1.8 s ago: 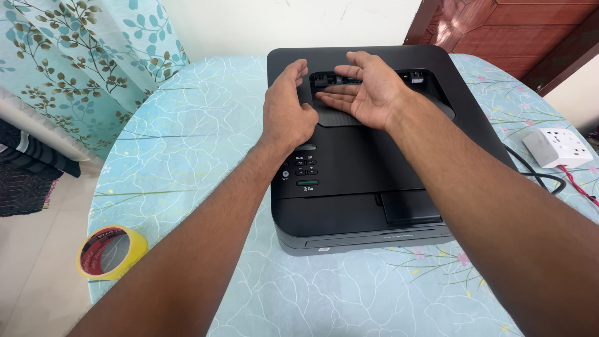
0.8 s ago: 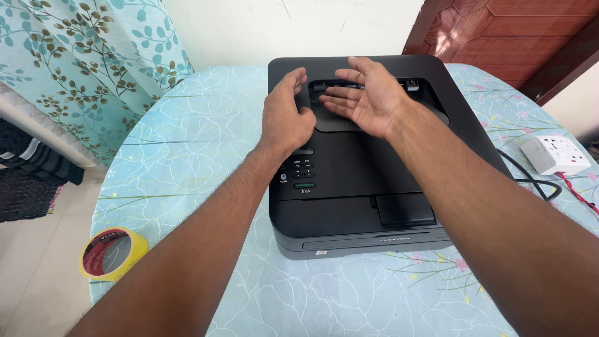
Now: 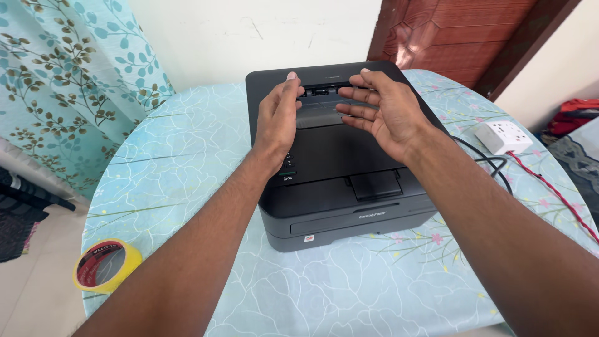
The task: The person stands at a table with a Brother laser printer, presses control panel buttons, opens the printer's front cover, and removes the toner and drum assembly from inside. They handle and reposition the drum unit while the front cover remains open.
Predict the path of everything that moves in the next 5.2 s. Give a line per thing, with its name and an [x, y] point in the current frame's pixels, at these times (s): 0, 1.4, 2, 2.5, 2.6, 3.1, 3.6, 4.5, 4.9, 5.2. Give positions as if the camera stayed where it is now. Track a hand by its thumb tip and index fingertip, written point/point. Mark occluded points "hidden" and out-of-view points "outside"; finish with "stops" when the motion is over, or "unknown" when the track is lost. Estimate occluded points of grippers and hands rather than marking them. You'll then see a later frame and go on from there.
black printer front cover: [363, 206] [363, 206] [363, 206] [363, 206] [363, 206] [363, 206] [363, 206] [363, 206] [363, 206] [371, 196]
left hand: [291, 78]/[300, 85] [420, 92]/[400, 92] [456, 109]/[424, 104] [483, 140]/[443, 129] [480, 146]/[440, 133] [413, 171]/[387, 156] [378, 180]/[359, 166] [333, 202]/[294, 171] [322, 208]/[262, 194] [326, 209]/[273, 199]
right hand: [367, 72]/[351, 81] [507, 92]/[470, 95] [546, 107]/[504, 109] [565, 135]/[521, 132] [562, 137]/[517, 135] [494, 161]/[462, 158] [459, 174]/[439, 171] [487, 171]/[485, 152] [494, 168]/[498, 145] [482, 172]/[492, 149]

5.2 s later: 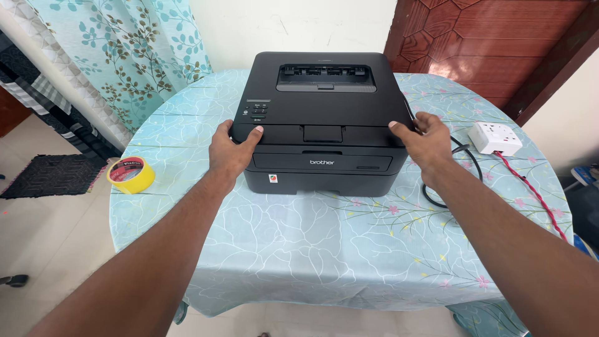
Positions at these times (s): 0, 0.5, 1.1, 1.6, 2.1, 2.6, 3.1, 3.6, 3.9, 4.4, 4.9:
left hand: [259, 131]/[231, 124] [259, 128]/[242, 129] [262, 127]/[239, 131] [261, 128]/[243, 130] [262, 127]/[245, 130] [260, 127]/[242, 127] [258, 133]/[239, 129] [258, 135]/[243, 135] [256, 138]/[228, 142] [252, 151]/[219, 151] [250, 162]/[217, 157]
right hand: [393, 126]/[418, 116] [389, 126]/[398, 128] [386, 127]/[395, 136] [387, 128]/[393, 135] [388, 127]/[394, 135] [385, 127]/[394, 132] [387, 132]/[396, 134] [389, 134]/[398, 139] [388, 137]/[399, 148] [390, 150]/[404, 157] [393, 160]/[410, 162]

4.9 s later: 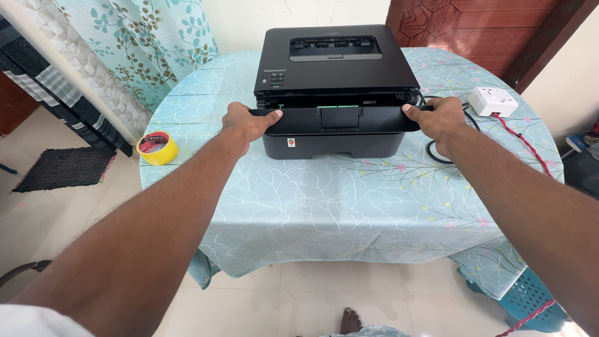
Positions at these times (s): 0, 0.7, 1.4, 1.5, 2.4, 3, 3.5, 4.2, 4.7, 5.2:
black printer front cover: [338, 124] [338, 134] [338, 144] [338, 144] [339, 146] [343, 141] [338, 141] [340, 142] [340, 137] [339, 144]
left hand: [280, 116]/[248, 116] [279, 130]/[253, 127] [278, 140]/[263, 136] [277, 140]/[262, 136] [274, 138]/[245, 133] [267, 110]/[264, 119] [263, 118]/[261, 118] [263, 114]/[260, 116] [252, 110]/[258, 120] [252, 121]/[260, 116]
right hand: [405, 109]/[420, 112] [406, 125]/[419, 126] [405, 139]/[415, 133] [405, 140]/[416, 134] [412, 133]/[431, 127] [416, 111]/[415, 116] [409, 113]/[406, 113] [411, 113]/[409, 112] [419, 103]/[418, 113] [422, 115]/[414, 115]

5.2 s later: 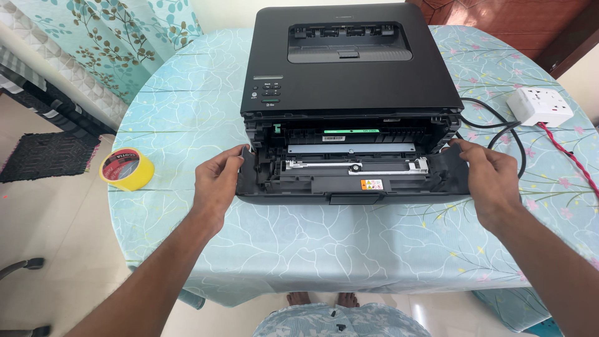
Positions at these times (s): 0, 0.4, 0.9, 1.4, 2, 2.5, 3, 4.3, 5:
left hand: [239, 159]/[249, 148] [237, 159]/[249, 150] [234, 159]/[248, 150] [233, 159]/[250, 151] [234, 160]/[250, 151] [234, 159]/[250, 150] [246, 147]/[240, 127] [252, 148]/[244, 125] [247, 148]/[242, 125]
right hand: [468, 154]/[454, 147] [422, 125]/[418, 116] [274, 175]/[271, 165] [278, 177]/[270, 164] [285, 176]/[270, 166] [284, 177]/[270, 165] [280, 179]/[264, 167] [272, 189]/[257, 171] [263, 182]/[251, 176]

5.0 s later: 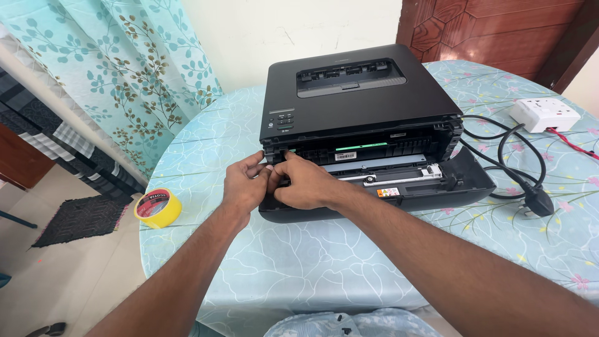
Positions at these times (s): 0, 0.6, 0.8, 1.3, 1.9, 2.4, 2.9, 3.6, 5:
left hand: [268, 170]/[262, 152] [281, 176]/[275, 150] [288, 181]/[276, 153] [298, 201]/[297, 182] [381, 205]/[381, 196] [421, 205]/[414, 201] [466, 163]/[459, 158] [453, 142]/[451, 135] [452, 157]/[447, 136]
right hand: [285, 197]/[274, 195] [307, 199]/[291, 192] [313, 196]/[296, 190] [341, 198]/[329, 204] [396, 209]/[389, 201] [446, 208]/[437, 198] [494, 180]/[484, 162] [490, 171]/[490, 124] [486, 174]/[486, 121]

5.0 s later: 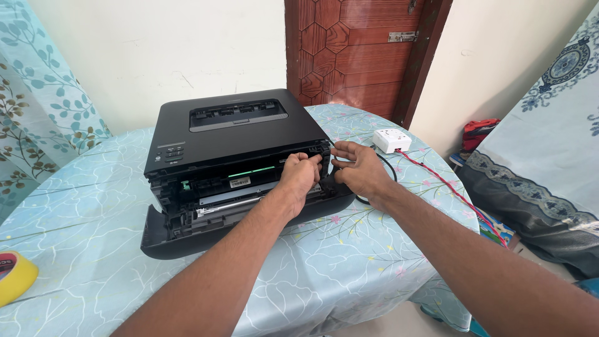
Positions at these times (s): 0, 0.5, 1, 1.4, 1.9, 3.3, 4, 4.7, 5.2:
left hand: [317, 174]/[314, 158] [315, 175]/[313, 165] [316, 173]/[315, 165] [314, 165]/[310, 155] [307, 173]/[306, 156] [225, 198]/[226, 173] [178, 227]/[178, 196] [181, 224]/[176, 197] [180, 227]/[173, 199]
right hand: [340, 183]/[336, 144] [341, 184]/[337, 145] [343, 184]/[337, 146] [342, 183]/[335, 146] [342, 184]/[337, 146] [327, 176]/[317, 157] [338, 177]/[327, 164] [335, 187]/[324, 174] [331, 188]/[321, 175]

